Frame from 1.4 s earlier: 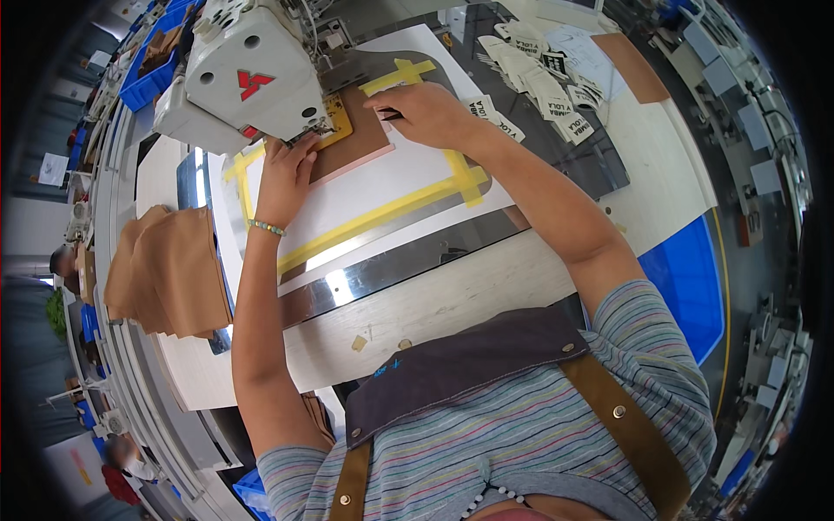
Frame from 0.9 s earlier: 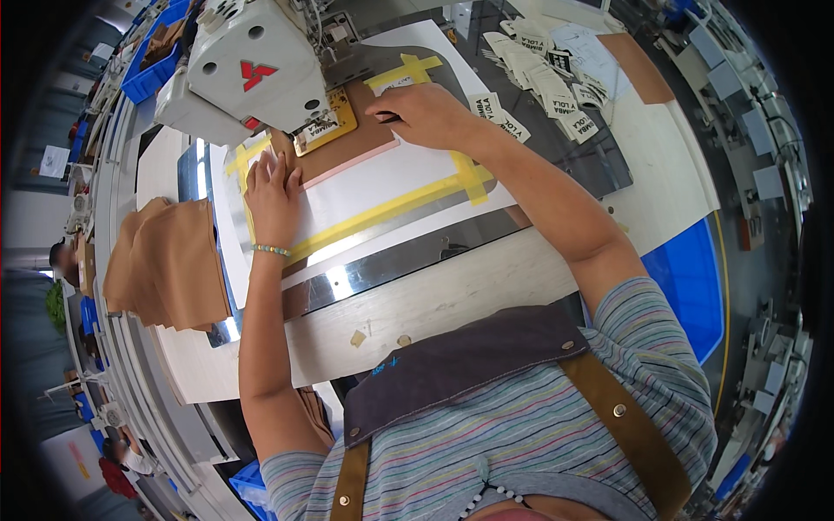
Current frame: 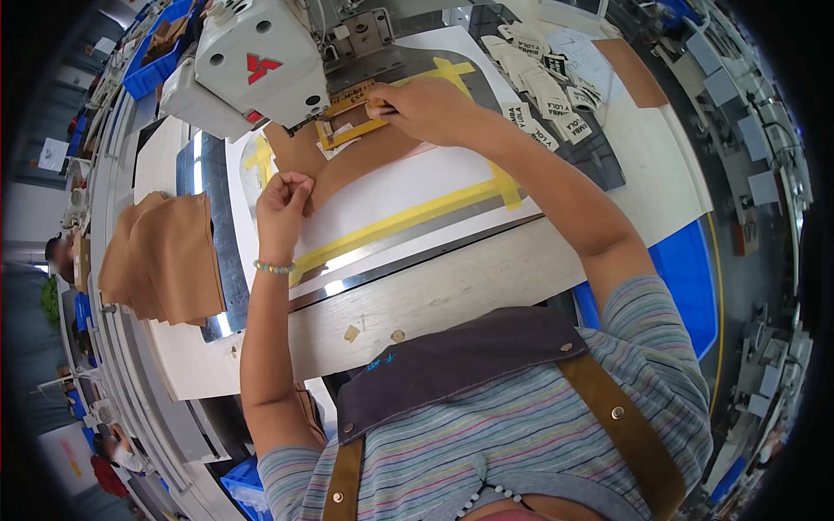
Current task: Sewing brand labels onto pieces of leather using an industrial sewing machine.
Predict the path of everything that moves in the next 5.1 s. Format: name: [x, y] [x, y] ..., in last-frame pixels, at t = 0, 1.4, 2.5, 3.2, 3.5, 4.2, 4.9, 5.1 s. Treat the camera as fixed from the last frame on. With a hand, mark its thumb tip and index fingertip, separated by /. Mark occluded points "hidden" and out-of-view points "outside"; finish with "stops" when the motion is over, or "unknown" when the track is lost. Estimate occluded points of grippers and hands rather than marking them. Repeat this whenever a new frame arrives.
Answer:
black thread snips: [386, 109] [353, 140] [403, 138] [397, 144] [394, 147] [374, 197] [366, 185] [401, 164]
brown leather piece with label: [341, 154] [237, 267] [275, 410] [275, 410] [275, 410] hidden hidden hidden
brown leather piece: [180, 255] [180, 255] [180, 255] [180, 255] [197, 265] [264, 192] [310, 157] [353, 139]
left hand: [308, 182]/[307, 181] [220, 305]/[221, 314] [196, 334]/[187, 328] [220, 274]/[219, 275] [194, 269]/[198, 268] [284, 251]/[278, 233] [311, 220]/[302, 194] [340, 200]/[331, 164]
right hand: [383, 119]/[380, 106] [338, 149]/[335, 131] [392, 150]/[385, 132] [387, 156]/[380, 139] [385, 159]/[378, 140] [373, 186]/[345, 180] [380, 169]/[372, 168] [421, 155]/[412, 152]

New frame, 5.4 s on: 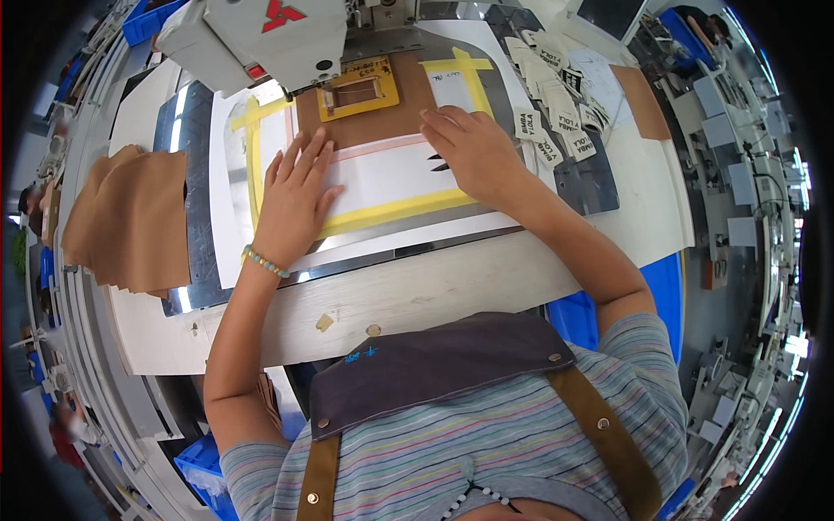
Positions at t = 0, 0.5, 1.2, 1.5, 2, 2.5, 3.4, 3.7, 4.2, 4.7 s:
black thread snips: [440, 163] [445, 178] [446, 177] [443, 179] [517, 115] [528, 121] [403, 112] [378, 66] [384, 94] [376, 121]
white brand label: [528, 124] [528, 124] [528, 124] [528, 124] [523, 114] [518, 106] [356, 149] [359, 102] [359, 99] [345, 102]
left hand: [334, 186]/[329, 142] [315, 197]/[308, 158] [314, 198]/[312, 158] [313, 194]/[310, 157] [310, 195]/[311, 158] [304, 195]/[305, 161] [332, 164]/[346, 154] [328, 146]/[327, 117] [338, 140]/[341, 108] [331, 134]/[337, 110]
right hand: [449, 149]/[431, 132] [445, 166]/[418, 144] [452, 164]/[430, 140] [453, 163]/[433, 139] [503, 120]/[495, 92] [536, 124]/[534, 111] [374, 137]/[376, 134] [367, 82]/[370, 84] [391, 96]/[379, 88] [383, 115]/[354, 110]

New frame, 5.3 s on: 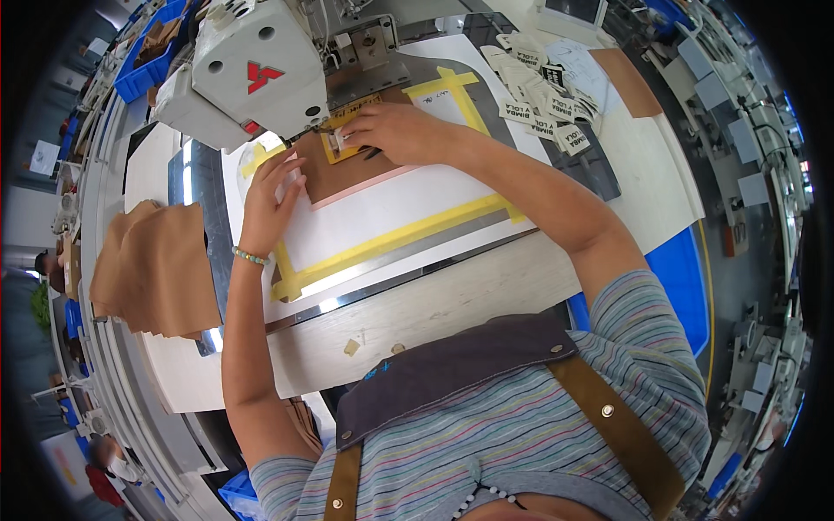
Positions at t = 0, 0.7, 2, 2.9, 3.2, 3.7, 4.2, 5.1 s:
black thread snips: [371, 151] [358, 134] [362, 153] [387, 113] [387, 113] [383, 118] [385, 118] [346, 141]
brown leather piece: [349, 164] [349, 164] [349, 164] [349, 164] [349, 164] [349, 164] [365, 156] [291, 264]
white brand label: [341, 138] [337, 122] [320, 141] [314, 134] [313, 129] [316, 134] [350, 135] [274, 246]
left hand: [299, 182]/[302, 161] [299, 176]/[299, 158] [325, 173]/[327, 149] [319, 160]/[324, 141] [306, 154]/[311, 138] [275, 175]/[257, 163] [317, 170]/[310, 156] [275, 294]/[273, 291]
right hand: [376, 139]/[349, 141] [369, 125]/[343, 126] [370, 147]/[343, 142] [382, 116]/[368, 110] [385, 111]/[371, 107] [382, 120]/[365, 114] [385, 121]/[369, 117] [350, 154]/[350, 133]

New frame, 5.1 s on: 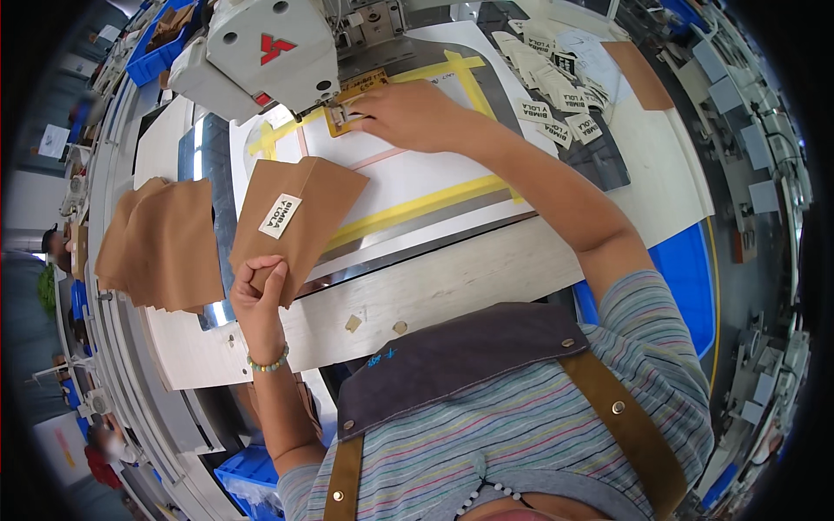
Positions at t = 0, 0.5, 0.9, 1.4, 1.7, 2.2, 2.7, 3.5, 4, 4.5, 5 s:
black thread snips: [357, 117] [361, 124] [399, 128] [398, 139] [399, 139] [401, 148] [392, 152] [390, 155] [392, 145] [366, 194] [351, 183]
brown leather piece: [294, 221] [175, 312] [194, 433] [268, 425] [292, 399] stops
brown leather piece: [175, 245] [175, 245] [175, 245] [175, 245] [175, 245] [175, 245] [175, 245] [186, 238] [201, 231] [285, 163] [290, 157]
white brand label: [280, 215] [201, 275] [205, 427] [287, 426] hidden hidden hidden hidden hidden hidden hidden
left hand: [279, 265]/[278, 262] [231, 291]/[234, 314] [222, 432]/[207, 443] [294, 433]/[280, 442] [272, 403]/[258, 415] [222, 379]/[214, 386] [222, 268]/[221, 267] [215, 235]/[209, 233] [178, 232]/[184, 229] [280, 179]/[275, 157] [273, 237]/[273, 216]
right hand: [361, 129]/[361, 110] [351, 137]/[348, 116] [379, 138]/[376, 123] [382, 149]/[378, 135] [384, 148]/[378, 133] [388, 158]/[384, 142] [381, 166]/[378, 149] [382, 167]/[379, 151] [380, 161]/[379, 142] [370, 186]/[341, 173] [364, 162]/[354, 164]

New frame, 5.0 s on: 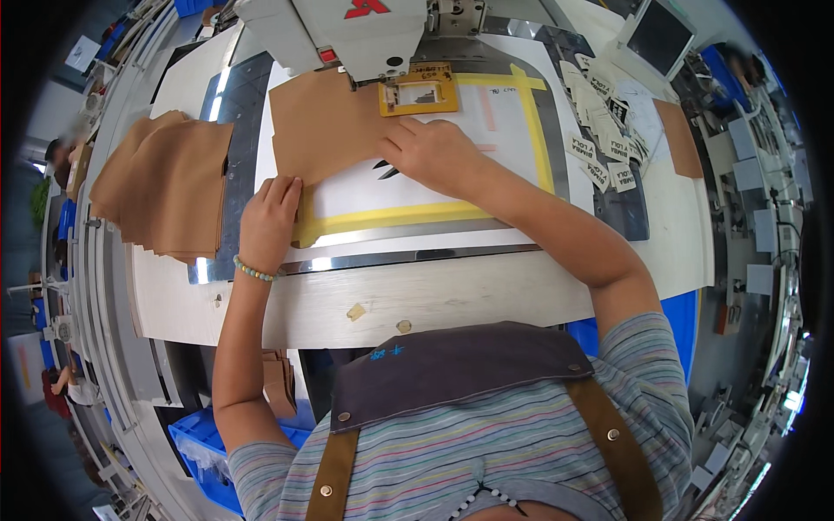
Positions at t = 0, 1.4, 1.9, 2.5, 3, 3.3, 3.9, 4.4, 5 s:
black thread snips: [387, 169] [491, 188] [496, 188] [509, 170] [572, 153] [522, 163] [453, 157] [438, 71] [452, 123]
brown leather piece: [328, 125] [421, 115] stops
white brand label: [582, 148] [582, 148] [582, 148] [582, 148] [575, 141] [503, 109] [421, 180] [417, 102] [416, 99]
left hand: [289, 203]/[294, 181] [360, 186]/[368, 151] [352, 186]/[362, 148] [344, 185]/[354, 157] [347, 183]/[357, 154] [388, 158]/[408, 146] [413, 182]/[419, 161] [384, 137]/[388, 109] [391, 131]/[400, 105]
right hand: [405, 151]/[396, 150] [494, 176]/[477, 152] [501, 175]/[477, 152] [518, 160]/[496, 128] [579, 159]/[579, 146] [524, 142]/[519, 130] [434, 165]/[424, 147] [428, 88]/[432, 89] [459, 112]/[437, 104]

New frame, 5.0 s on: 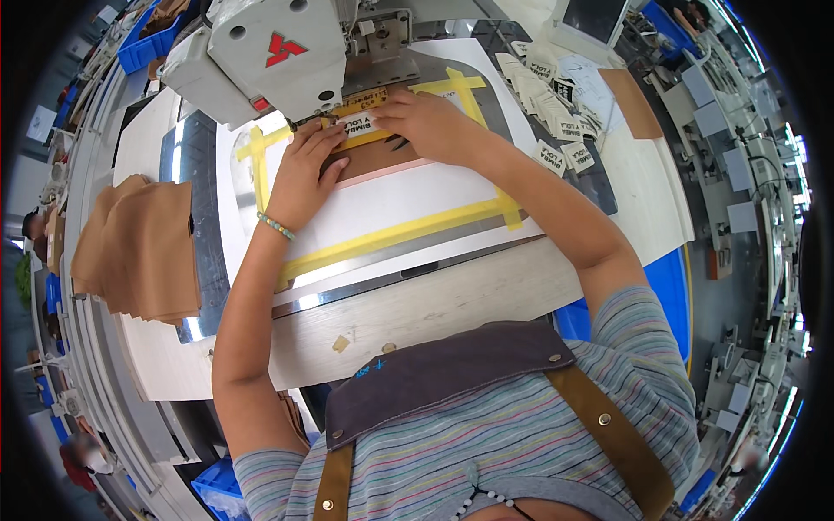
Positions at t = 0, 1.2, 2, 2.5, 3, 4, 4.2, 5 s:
black thread snips: [397, 141] [375, 147] [387, 124] [375, 142] [390, 126] [397, 116] [394, 116] [376, 138]
white brand label: [358, 125] [347, 130] [352, 111] [337, 121] [324, 128] [319, 120] [317, 122] [347, 125]
left hand: [340, 162]/[344, 135] [305, 162]/[307, 142] [309, 160]/[311, 139] [325, 159]/[329, 132] [325, 161]/[331, 137] [314, 148]/[318, 126] [271, 152]/[261, 132] [301, 148]/[274, 136]
right hand: [403, 129]/[380, 125] [382, 133]/[352, 134] [396, 115]/[374, 110] [380, 132]/[361, 124] [395, 126]/[363, 112] [401, 115]/[380, 106] [397, 117]/[376, 109] [385, 139]/[368, 134]

